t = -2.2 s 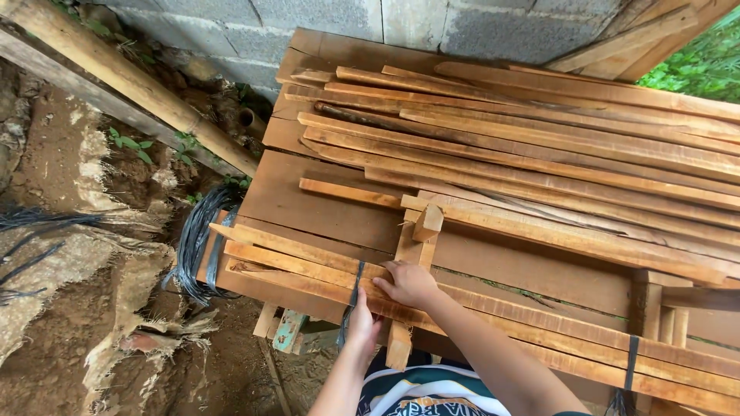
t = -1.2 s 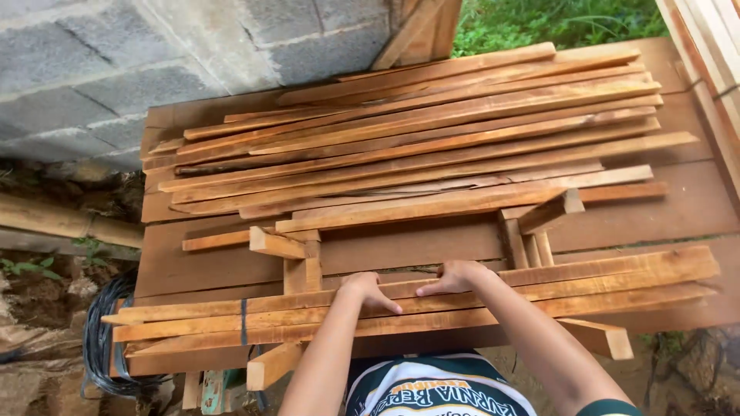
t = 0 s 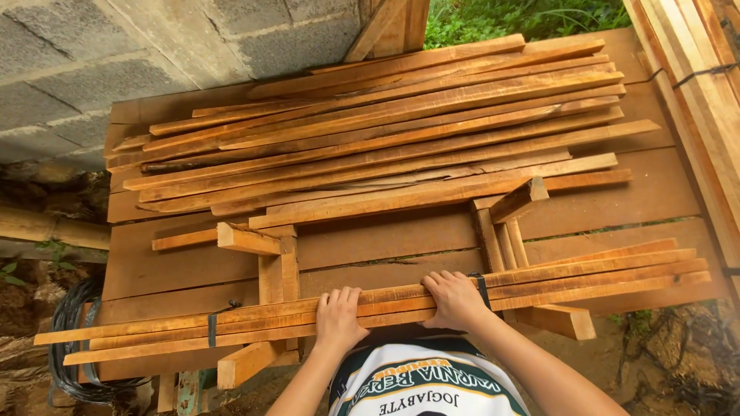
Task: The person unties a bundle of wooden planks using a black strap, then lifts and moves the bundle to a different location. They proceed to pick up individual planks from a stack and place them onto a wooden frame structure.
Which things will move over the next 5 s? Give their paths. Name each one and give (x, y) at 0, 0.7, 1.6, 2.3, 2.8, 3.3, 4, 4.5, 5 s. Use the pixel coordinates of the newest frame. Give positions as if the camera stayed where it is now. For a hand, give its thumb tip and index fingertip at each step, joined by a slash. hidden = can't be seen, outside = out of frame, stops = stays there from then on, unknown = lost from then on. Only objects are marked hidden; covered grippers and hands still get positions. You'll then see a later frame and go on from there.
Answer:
bundle of wooden planks tied with black straps: (387, 307) (386, 304) (414, 291) (375, 301) (365, 299) (373, 302) (370, 294) (366, 293) (377, 297)
left hand: (364, 328)/(356, 288) (452, 281)/(434, 267) (519, 288)/(495, 275) (279, 323)/(306, 309) (281, 299)/(298, 304) (323, 307)/(344, 303) (336, 311)/(348, 306) (364, 314)/(369, 335) (424, 294)/(411, 264)
right hand: (425, 320)/(426, 283) (489, 312)/(482, 326) (555, 258)/(520, 277) (301, 309)/(331, 303) (290, 295)/(317, 299) (372, 282)/(396, 287) (365, 276)/(390, 272) (375, 257)/(381, 254) (444, 282)/(451, 261)

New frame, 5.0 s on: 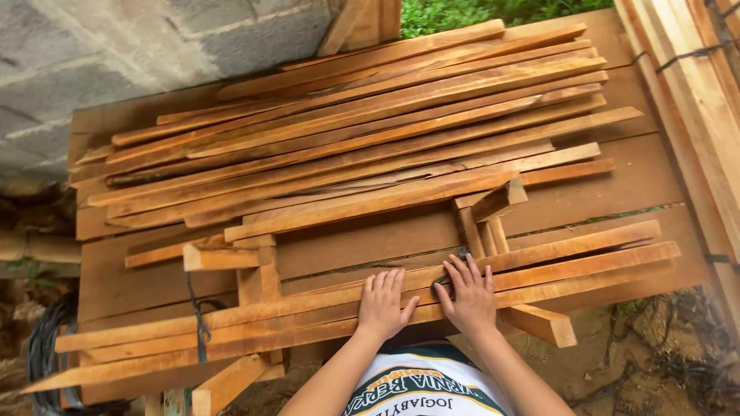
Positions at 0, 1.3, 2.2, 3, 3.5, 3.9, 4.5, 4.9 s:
bundle of wooden planks tied with black straps: (370, 305) (373, 304) (361, 303) (355, 297) (368, 304) stops
left hand: (418, 300)/(403, 269) (460, 288)/(443, 265) (344, 300)/(332, 281) (322, 295)/(319, 287) (305, 304)/(303, 296) (275, 352)/(289, 349) (281, 322)/(301, 335) (278, 325)/(300, 314)
right hand: (437, 286)/(444, 264) (463, 255)/(480, 262) (382, 306)/(381, 275) (321, 294)/(352, 287) (379, 264)/(405, 263) (407, 267)/(435, 276) (414, 294)/(420, 273) (414, 293)/(420, 266)

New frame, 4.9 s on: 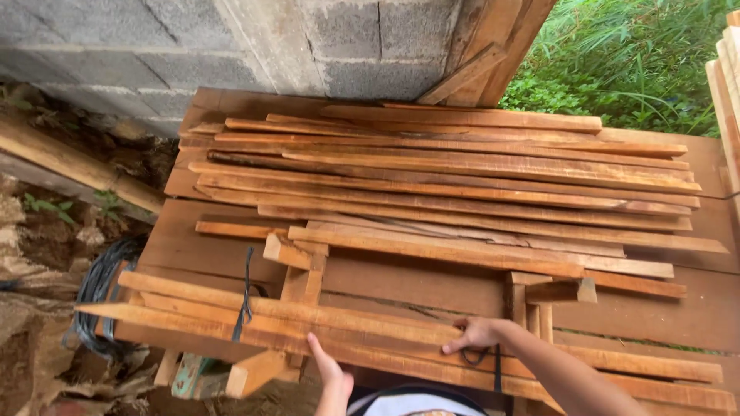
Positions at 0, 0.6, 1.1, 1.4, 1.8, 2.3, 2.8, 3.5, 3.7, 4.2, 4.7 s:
bundle of wooden planks tied with black straps: (399, 344) outside outside outside outside outside outside outside outside outside outside
left hand: (308, 337)/(327, 332) (311, 406)/(347, 368) outside/(427, 400) outside/(567, 390) outside outside outside outside outside outside outside
right hand: (446, 353)/(455, 326) (522, 410)/(534, 348) outside outside outside outside outside outside outside outside outside

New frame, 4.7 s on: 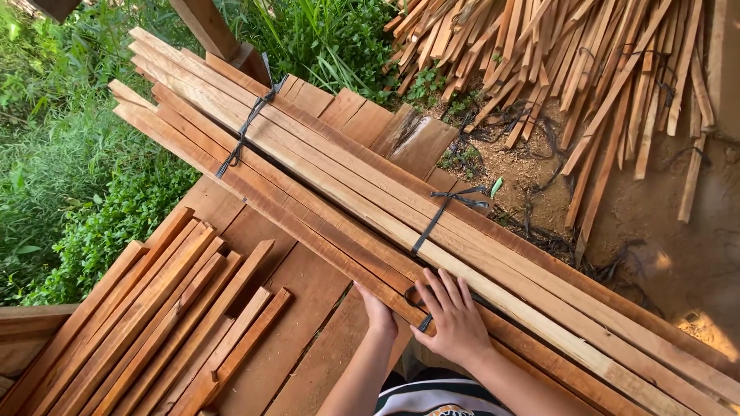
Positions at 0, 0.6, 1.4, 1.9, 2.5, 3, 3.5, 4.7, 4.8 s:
bundle of wooden planks tied with black straps: (370, 266) (376, 265) (302, 76) stops
long wooden plank with a tapered end: (133, 318) (133, 318) (133, 318) (133, 318) (133, 318) (133, 318) (133, 318) outside outside
left hand: (355, 277)/(351, 275) (357, 261)/(334, 260) (256, 399)/(225, 389) outside outside outside outside outside outside
right hand: (413, 329)/(419, 279) (409, 328)/(427, 262) (317, 390)/(312, 342) outside outside outside outside outside outside

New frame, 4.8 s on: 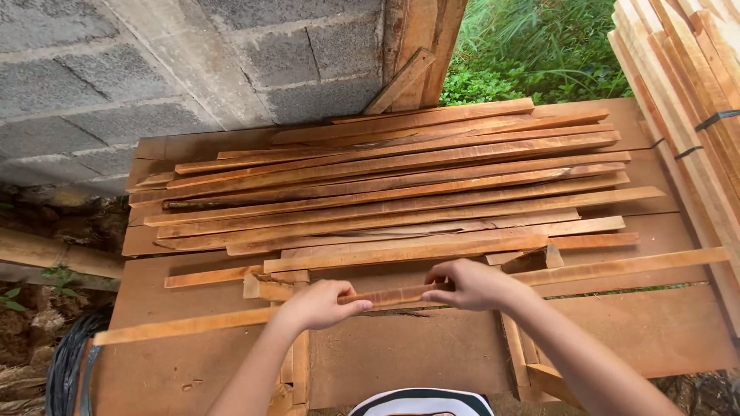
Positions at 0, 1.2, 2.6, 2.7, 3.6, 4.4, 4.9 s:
long wooden plank with a tapered end: (405, 295) (406, 320) (409, 368) (409, 365) stops
left hand: (365, 305)/(350, 311) (371, 327)/(363, 316) (372, 375)/(363, 361) (369, 377)/(362, 363) (371, 371)/(361, 361) (375, 369)/(362, 358) (374, 368)/(365, 358)
right hand: (428, 297)/(431, 290) (408, 326)/(414, 315) (421, 375)/(431, 359) (420, 375)/(429, 356) (409, 369)/(422, 358) (405, 366)/(422, 345) (417, 362)/(438, 362)

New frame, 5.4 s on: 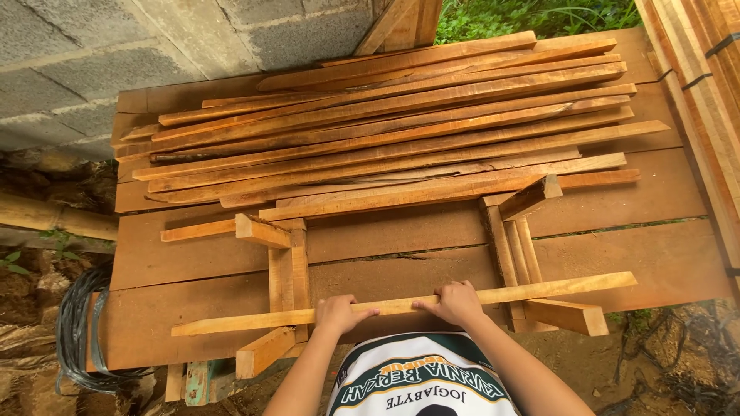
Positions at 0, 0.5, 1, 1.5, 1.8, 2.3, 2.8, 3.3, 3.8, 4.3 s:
left hand: (374, 311)/(355, 311) (374, 310)/(346, 313) (370, 310)/(351, 311) (372, 318)/(360, 305) (371, 313)/(362, 295) (371, 311)/(363, 303) (368, 298)/(361, 304) (360, 227)/(357, 216) (348, 221)/(345, 205) (352, 155)/(345, 143)
right hand: (415, 304)/(436, 304) (414, 304)/(435, 303) (414, 302)/(438, 303) (419, 313)/(434, 298) (420, 306)/(426, 283) (416, 305)/(426, 295) (416, 296)/(425, 298) (434, 216)/(437, 188) (430, 209)/(427, 191) (417, 144)/(427, 121)

